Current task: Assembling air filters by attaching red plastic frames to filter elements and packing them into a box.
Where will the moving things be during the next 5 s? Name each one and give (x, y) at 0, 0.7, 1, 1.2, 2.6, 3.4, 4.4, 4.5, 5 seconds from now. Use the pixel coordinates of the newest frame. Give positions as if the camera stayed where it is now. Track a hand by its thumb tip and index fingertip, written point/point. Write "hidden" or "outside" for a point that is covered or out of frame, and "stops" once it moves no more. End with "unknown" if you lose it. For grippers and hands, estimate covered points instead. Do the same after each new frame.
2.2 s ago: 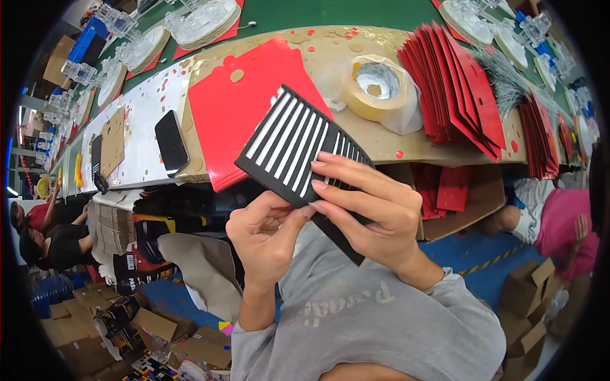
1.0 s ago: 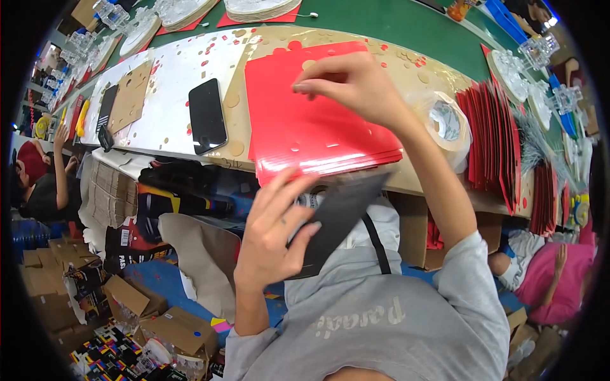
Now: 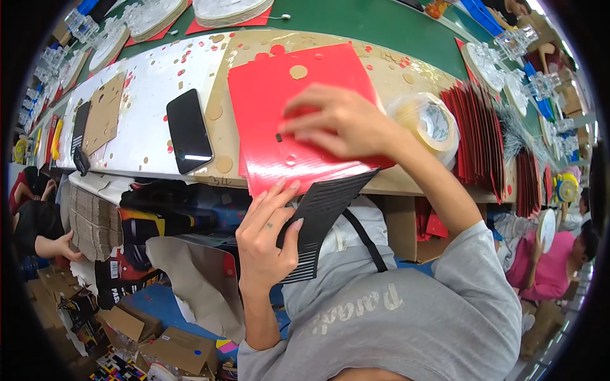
black slotted foam adhesive sheet: (322, 214) (325, 218) (325, 219) (326, 219) (335, 244) (396, 161) (372, 251) (357, 221) (326, 212)
glossy red square card: (305, 116) (311, 105) (310, 104) (312, 104) (523, 139) (503, 144) stops
small black foam pad: (278, 137) (278, 135) (278, 136) (279, 135) (516, 132) (525, 168) stops
small black foam pad: hidden hidden hidden hidden hidden hidden (447, 125) (336, 126) (278, 161)
left hand: (293, 222)/(293, 214) (295, 218)/(295, 213) (295, 218)/(294, 213) (295, 218)/(295, 212) (296, 243)/(294, 211) (368, 205)/(356, 178) (323, 263)/(336, 253) (310, 247)/(318, 239) (288, 234)/(293, 231)
right hand: (305, 135)/(285, 130) (311, 50)/(314, 19) (311, 32)/(305, 15) (306, 22)/(304, 15) (539, 96)/(538, 93) (405, 212)/(420, 191) (450, 129)/(443, 130) (353, 126)/(346, 123) (291, 159)/(281, 155)

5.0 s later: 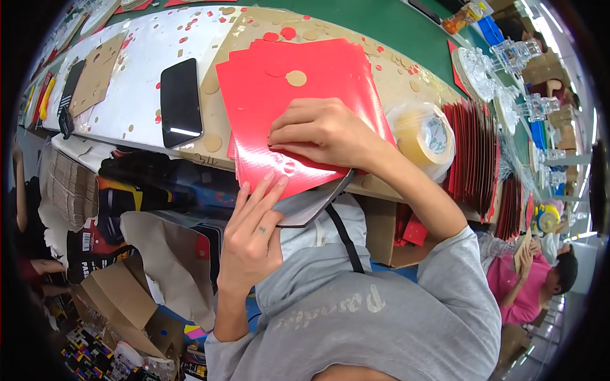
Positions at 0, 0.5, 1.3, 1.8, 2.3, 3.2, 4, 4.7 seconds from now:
black slotted foam adhesive sheet: (313, 207) (320, 205) (324, 203) (317, 207) (307, 263) (371, 201) (354, 208) (316, 208)
glossy red square card: (300, 116) (300, 116) (315, 107) (309, 109) (482, 86) (494, 165) stops
small black foam pad: (272, 147) (277, 143) (271, 142) (268, 144) (374, 113) hidden (497, 171) (497, 171)
left hand: (271, 224)/(277, 222) (271, 225)/(278, 222) (270, 219)/(280, 215) (269, 220)/(277, 219) (271, 269)/(276, 264) (342, 211)/(331, 170) (346, 246)/(342, 235) (270, 219)/(277, 211)
right hand: (286, 146)/(276, 140) (299, 139)/(287, 133) (316, 49)/(323, 20) (312, 26)/(317, 19) (524, 15)/(519, 19) (501, 154)/(509, 143) (376, 237)/(379, 230) (286, 115)/(280, 110)

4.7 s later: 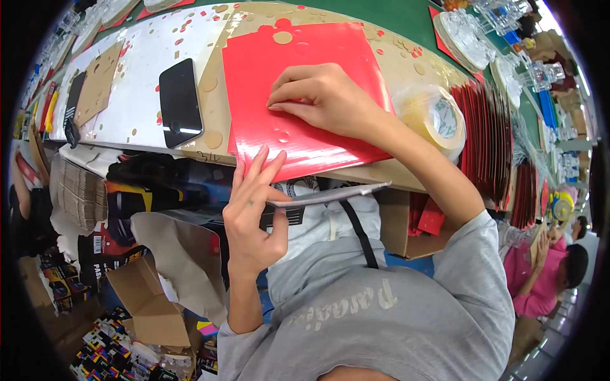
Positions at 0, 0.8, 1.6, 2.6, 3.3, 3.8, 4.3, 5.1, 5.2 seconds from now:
black slotted foam adhesive sheet: (319, 199) (321, 192) (319, 193) (302, 219) (343, 197) (391, 196) (375, 187) (346, 236) (314, 212)
glossy red square card: (307, 103) (307, 103) (309, 85) hidden (476, 131) (508, 152) stops
small black foam pad: (270, 108) (274, 112) (270, 110) hidden (475, 130) (513, 159) stops
small black foam pad: hidden hidden hidden hidden hidden hidden hidden (416, 97) (280, 119)
left hand: (273, 212)/(278, 204) (278, 206)/(280, 202) (276, 199)/(281, 201) (279, 221)/(279, 219) (311, 217)/(316, 201) (358, 217)/(349, 179) (361, 217)/(360, 201) (312, 255)/(309, 245) (281, 230)/(280, 224)
right hand: (282, 107)/(276, 102) (300, 42)/(294, 32) (307, 5)/outside unknown

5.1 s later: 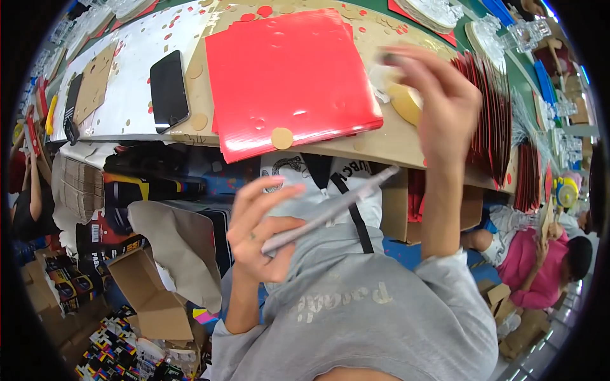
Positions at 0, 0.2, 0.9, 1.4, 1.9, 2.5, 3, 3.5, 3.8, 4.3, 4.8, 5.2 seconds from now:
black slotted foam adhesive sheet: (329, 211) (297, 188) (294, 177) (288, 183) (286, 182) (283, 192) (284, 188) (312, 208) (286, 204) (302, 196) (317, 188) (378, 187)
glossy red square card: (291, 84) (291, 84) (291, 84) (286, 76) (283, 71) (278, 62) (275, 63) (462, 132) (529, 101) (473, 108) (462, 106) (456, 103)
small black foam pad: (388, 59) (258, 95) (256, 105) (249, 107) (246, 104) (230, 103) (232, 111) (407, 198) (521, 94) (468, 108) (454, 104) (451, 102)
left hand: (294, 233)/(290, 222) (264, 208)/(261, 201) (258, 199)/(261, 192) (265, 190)/(261, 192) (263, 186)/(260, 187) (259, 185)/(261, 168) (257, 185)/(255, 156) (283, 213)/(279, 183) (252, 207)/(244, 178) (264, 192)/(256, 161) (283, 187)/(280, 163) (351, 193)/(349, 163)
right hand: (398, 73)/(386, 61) (277, 90)/(269, 84) (267, 101)/(261, 96) (278, 19)/outside (272, 1)/outside outside outside (481, 6)/(510, 27) unknown

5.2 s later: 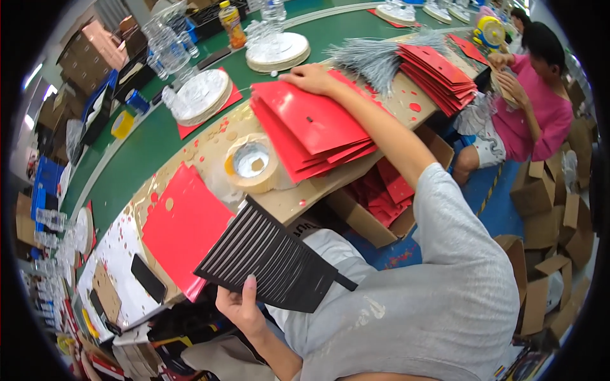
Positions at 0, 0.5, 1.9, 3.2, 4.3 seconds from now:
black slotted foam adhesive sheet: (267, 259) (251, 263) (234, 319) (228, 294) (233, 297)
small black foam pad: (309, 119) (318, 110) hidden hidden hidden
small black foam pad: hidden hidden (214, 212) (195, 250) (190, 257)
left hand: (247, 279)/(234, 264) (240, 276)/(228, 263) (234, 331)/(226, 322) (221, 307)/(218, 299) (222, 307)/(218, 299)
right hand: (280, 78)/(292, 82) (290, 67)/(283, 57) (196, 235)/(192, 235) (163, 201)/(162, 191) (158, 200)/(146, 190)

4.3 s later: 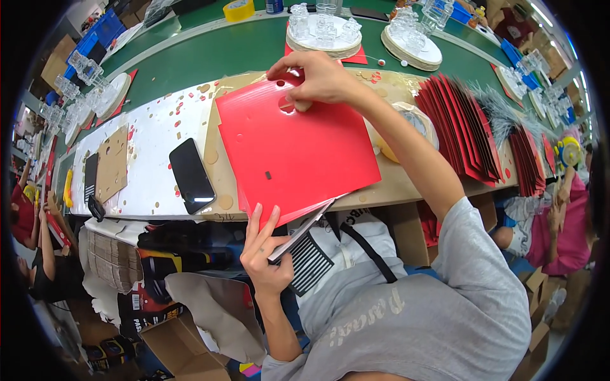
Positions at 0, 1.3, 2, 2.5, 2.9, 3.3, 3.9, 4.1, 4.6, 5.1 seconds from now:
black slotted foam adhesive sheet: (305, 246) (282, 247) (343, 236) (360, 224) (340, 241) (322, 253) (313, 241) stops
glossy red square card: (295, 148) (474, 66) (486, 129) stops
small black foam pad: (268, 175) (459, 40) (474, 128) hidden hidden hidden hidden hidden hidden hidden
left hand: (282, 250)/(286, 241) (257, 251)/(242, 233) (306, 251)/(296, 214) (360, 251)/(326, 217) (343, 260)/(303, 238) (326, 273)/(283, 254) (304, 256)/(301, 246) (302, 256)/(300, 247) (299, 252)/(297, 247) (298, 246)/(296, 243)
right hand: (286, 95)/(274, 75) (515, 10)/outside (474, 70)/(473, 66) (371, 225)/(376, 205) (357, 240)/(357, 229) (345, 244)/(342, 238) (277, 178)/(274, 172) (277, 180)/(273, 175) (290, 102)/(278, 91) (280, 105)/(280, 75)

